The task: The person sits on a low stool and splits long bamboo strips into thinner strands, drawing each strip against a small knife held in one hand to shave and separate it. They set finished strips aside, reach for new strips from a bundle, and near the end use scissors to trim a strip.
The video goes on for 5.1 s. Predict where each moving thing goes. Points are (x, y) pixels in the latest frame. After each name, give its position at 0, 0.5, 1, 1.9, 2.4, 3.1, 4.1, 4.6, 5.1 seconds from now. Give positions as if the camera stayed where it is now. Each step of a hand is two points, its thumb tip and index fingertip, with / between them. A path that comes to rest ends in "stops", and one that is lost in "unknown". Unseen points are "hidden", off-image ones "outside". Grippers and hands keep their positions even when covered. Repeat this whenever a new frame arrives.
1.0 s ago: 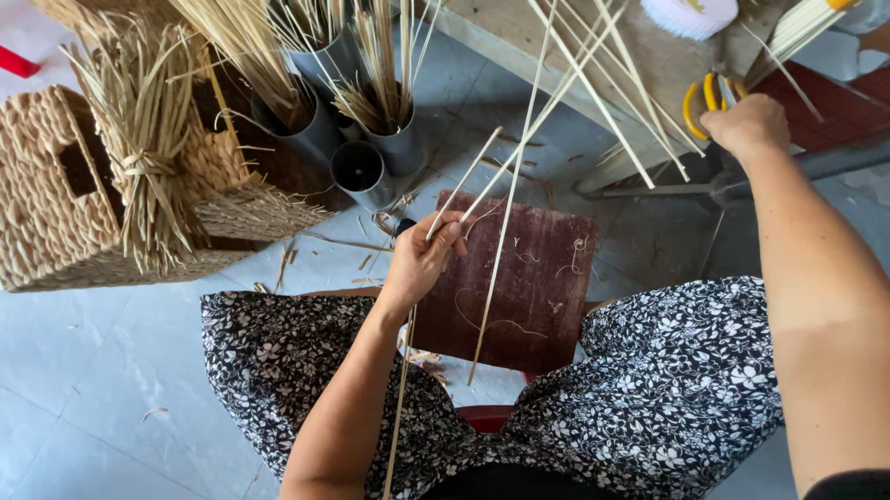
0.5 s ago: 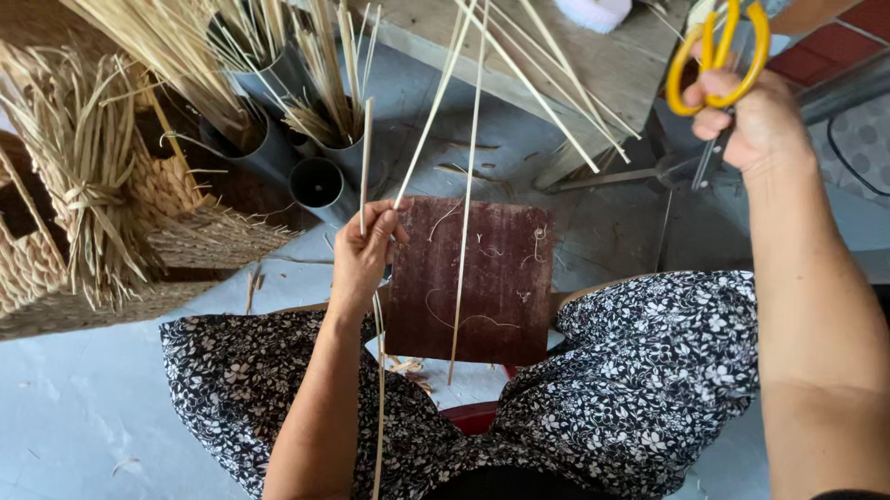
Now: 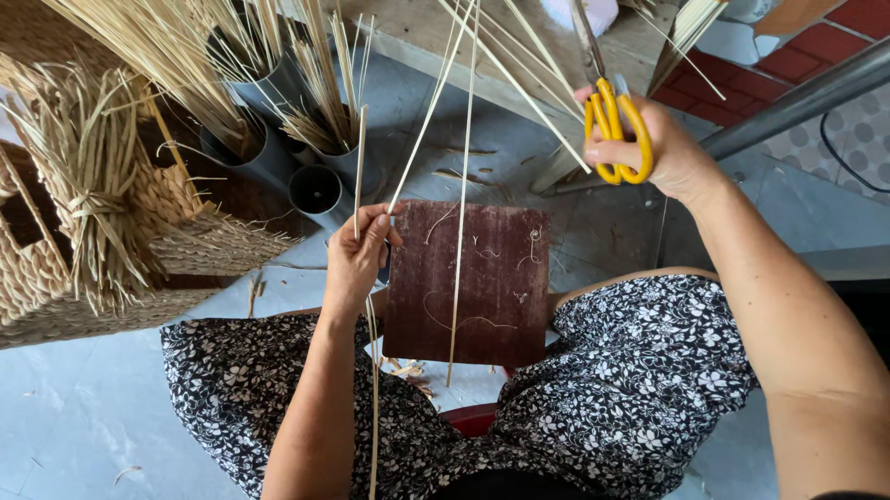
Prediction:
yellow-handled scissors: (602, 92) (587, 99) (583, 112) (583, 114) (579, 108) (562, 108) (601, 82) (581, 89) (581, 89)
long partly split bamboo strip: (366, 250) (368, 249) (375, 249) (365, 252) (370, 255) (357, 254) (370, 235) (381, 264) (197, 279)
small dark-handled knife: (654, 125) (605, 96) (599, 110) (596, 109) (593, 98) (567, 96) hidden hidden hidden
left hand: (385, 216)/(399, 208) (393, 219)/(406, 210) (403, 228)/(417, 221) (394, 229)/(408, 223) (399, 231)/(411, 226) (388, 232)/(399, 230) (380, 207)/(393, 211) (403, 236)/(417, 238) (181, 231)/(192, 223)
right hand: (593, 152)/(579, 97) (572, 140)/(569, 102) (567, 141)/(567, 114) (567, 136)/(569, 117) (559, 125)/(566, 122) (546, 115)/(555, 122) (597, 71)/(603, 66) (448, 127)/(445, 137) unknown

